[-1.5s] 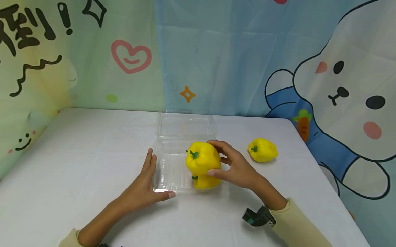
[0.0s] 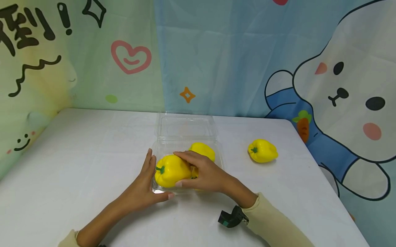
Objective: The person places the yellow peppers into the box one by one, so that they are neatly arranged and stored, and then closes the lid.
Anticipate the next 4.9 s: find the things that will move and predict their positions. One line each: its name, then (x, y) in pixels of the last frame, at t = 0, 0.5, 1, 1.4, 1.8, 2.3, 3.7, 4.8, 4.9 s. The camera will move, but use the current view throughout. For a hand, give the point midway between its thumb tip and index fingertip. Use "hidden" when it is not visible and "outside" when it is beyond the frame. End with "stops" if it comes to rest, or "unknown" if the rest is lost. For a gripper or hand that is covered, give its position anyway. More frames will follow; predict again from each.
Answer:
right hand: (180, 168) (181, 169) (180, 172) (182, 172) (182, 169) (181, 170) (181, 170) (190, 158) (191, 158)

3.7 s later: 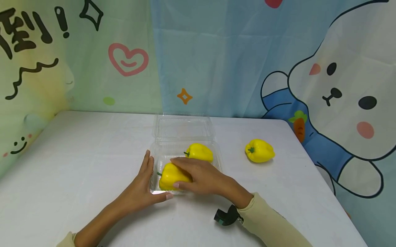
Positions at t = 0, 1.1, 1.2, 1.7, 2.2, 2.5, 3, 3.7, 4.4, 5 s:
right hand: (179, 170) (187, 158) (188, 158) (201, 155) (219, 153) (228, 151) (248, 144) (264, 138) (267, 141) (263, 147)

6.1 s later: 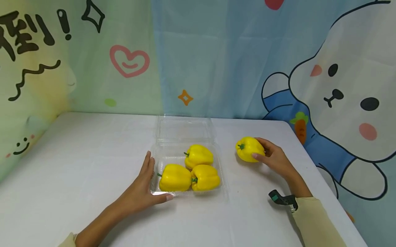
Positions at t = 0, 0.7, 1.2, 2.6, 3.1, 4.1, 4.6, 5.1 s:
yellow bell pepper: (250, 150) (242, 146) (230, 144) (192, 142) (176, 146) (172, 149) stops
right hand: (256, 145) (248, 141) (237, 140) (200, 137) (184, 143) (178, 145) (176, 147) (174, 148)

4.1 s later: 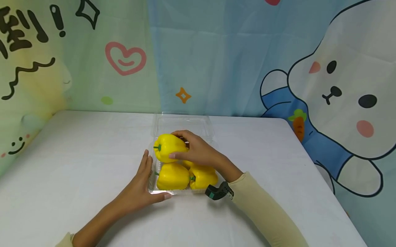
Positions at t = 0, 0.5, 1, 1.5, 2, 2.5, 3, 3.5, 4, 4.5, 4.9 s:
right hand: (176, 144) (175, 145) (172, 147) (169, 146) (168, 148) (168, 148) (169, 148) (172, 149) stops

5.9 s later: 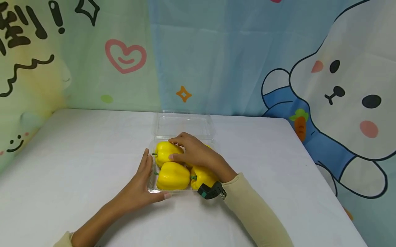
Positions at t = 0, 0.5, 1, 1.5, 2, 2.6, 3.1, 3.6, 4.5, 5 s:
clear plastic box's hinged lid: (184, 126) (184, 126) (184, 126) (184, 126) (184, 126) (184, 126) (184, 122) (183, 117) (183, 110) (183, 111)
right hand: (175, 147) (183, 142) (203, 130) (215, 124) (219, 127) (217, 129) (217, 128) (218, 124) (223, 116) (225, 113)

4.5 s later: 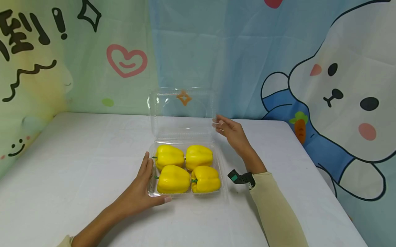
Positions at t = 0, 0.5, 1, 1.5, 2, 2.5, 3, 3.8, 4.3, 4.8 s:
clear plastic box's hinged lid: (183, 113) (184, 114) (184, 117) (184, 120) (185, 125) (184, 127) (186, 131) (189, 140) (189, 146) (186, 154)
right hand: (223, 118) (225, 116) (227, 111) (229, 110) (226, 114) (226, 116) (228, 123) (229, 132) (230, 140) (227, 152)

